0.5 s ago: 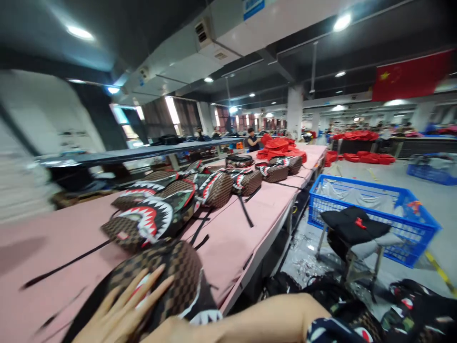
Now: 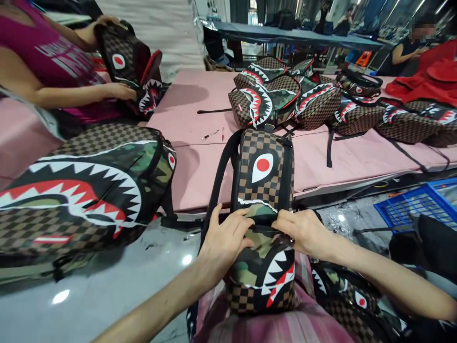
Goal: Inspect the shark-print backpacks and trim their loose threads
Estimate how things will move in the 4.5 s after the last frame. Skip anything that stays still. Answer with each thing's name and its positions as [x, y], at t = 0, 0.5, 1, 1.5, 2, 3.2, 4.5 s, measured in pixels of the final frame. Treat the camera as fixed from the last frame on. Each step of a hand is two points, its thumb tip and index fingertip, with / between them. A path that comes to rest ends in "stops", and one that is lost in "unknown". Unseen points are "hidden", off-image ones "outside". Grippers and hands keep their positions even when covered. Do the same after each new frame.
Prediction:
checkered camo shark-print backpack: [261, 221] [261, 212] [263, 211] [269, 208] [263, 208] [259, 210] [261, 211]
small black thread snips: hidden hidden [301, 229] [294, 239] hidden hidden hidden
left hand: [251, 234]/[253, 227] [244, 247]/[252, 250] [261, 250]/[269, 246] [271, 256]/[277, 246] [265, 257]/[269, 256] [259, 257]/[264, 254] [260, 255]/[265, 253]
right hand: [277, 236]/[275, 232] [277, 249]/[270, 247] [289, 236]/[283, 221] [293, 243]/[295, 234] [285, 241]/[290, 248] [276, 235]/[284, 240] [273, 236]/[281, 237]

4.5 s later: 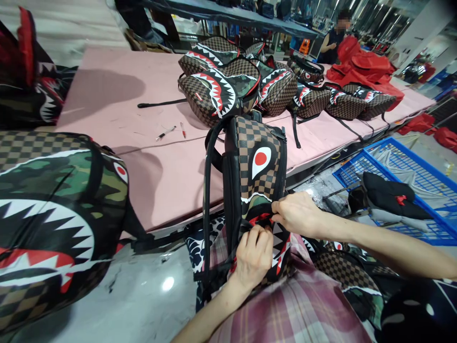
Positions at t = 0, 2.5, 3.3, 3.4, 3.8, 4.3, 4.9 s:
checkered camo shark-print backpack: [257, 198] [243, 209] [236, 224] [235, 223] [236, 219] [232, 222] [243, 210]
small black thread snips: hidden [269, 214] [261, 205] [259, 204] [255, 199] [269, 220] [287, 248]
left hand: [267, 236]/[270, 233] [186, 203]/[187, 207] [235, 191]/[242, 156] [235, 191]/[243, 156] [237, 184]/[243, 157] [234, 221]/[239, 240] [255, 234]/[244, 250]
right hand: [274, 216]/[280, 215] [271, 214]/[250, 218] [239, 205]/[243, 201] [240, 207]/[245, 203] [245, 210]/[250, 208] [248, 241]/[248, 245] [275, 236]/[261, 236]

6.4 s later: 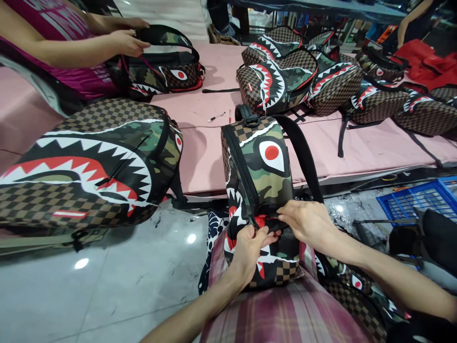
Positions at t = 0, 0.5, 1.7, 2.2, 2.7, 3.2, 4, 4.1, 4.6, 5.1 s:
small black thread snips: [273, 217] [274, 218] [275, 209] [332, 181] [293, 192] [295, 186] [284, 201] [284, 201] [284, 200] [298, 199]
left hand: [272, 225]/[271, 227] [274, 225]/[271, 230] [272, 223]/[270, 227] [260, 218]/[258, 219] [254, 200]/[247, 198] [270, 185]/[273, 183] [279, 188]/[275, 190] stops
right hand: [281, 214]/[279, 216] [280, 217]/[285, 221] [271, 214]/[267, 205] [320, 177]/[307, 180] [291, 195]/[287, 190] [286, 187]/[284, 193] [279, 203]/[277, 197] [279, 203]/[277, 197] [278, 202]/[277, 196] [294, 202]/[288, 192]

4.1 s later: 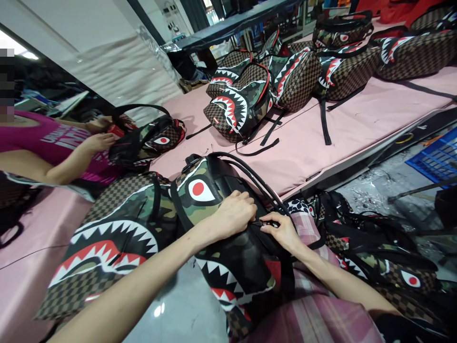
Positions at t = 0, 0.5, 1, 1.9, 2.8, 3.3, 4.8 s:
checkered camo shark-print backpack: [234, 243] [233, 244] [234, 238] [182, 187] [146, 194] [146, 199] [163, 200]
small black thread snips: [267, 223] [266, 223] [273, 221] [250, 213] [199, 206] [186, 142] [222, 95]
right hand: [261, 228]/[259, 221] [259, 228]/[257, 222] [268, 227]/[263, 215] [233, 204]/[225, 191] [193, 183]/[158, 185] [186, 144]/[184, 128] [220, 91]/[221, 92]

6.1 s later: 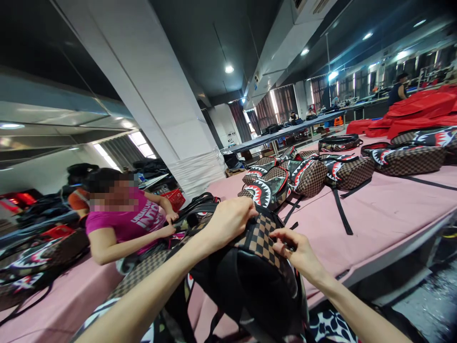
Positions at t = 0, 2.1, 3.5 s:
checkered camo shark-print backpack: [250, 276] hidden [231, 275]
small black thread snips: [287, 245] hidden [257, 207]

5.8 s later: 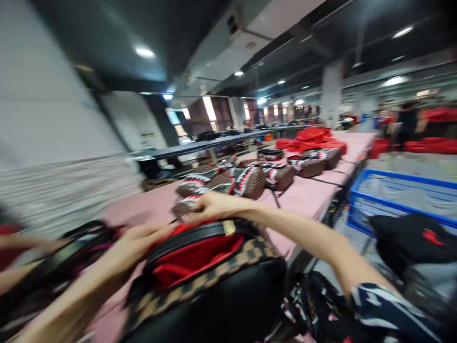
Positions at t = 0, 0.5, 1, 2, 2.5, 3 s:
checkered camo shark-print backpack: [207, 286] [213, 294] [210, 292] [204, 286] [206, 285] [170, 323]
small black thread snips: hidden [219, 196] [217, 193] [243, 215] [255, 219] hidden
left hand: [209, 202]/[217, 215] [175, 222]/[178, 234] [222, 268]/[231, 263] [121, 309]/[137, 333] [206, 263]/[214, 255] [144, 260]/[175, 244]
right hand: [182, 224]/[201, 226] [210, 213]/[223, 213] [207, 205]/[222, 208] [229, 236]/[225, 229] [237, 236]/[234, 231] unknown

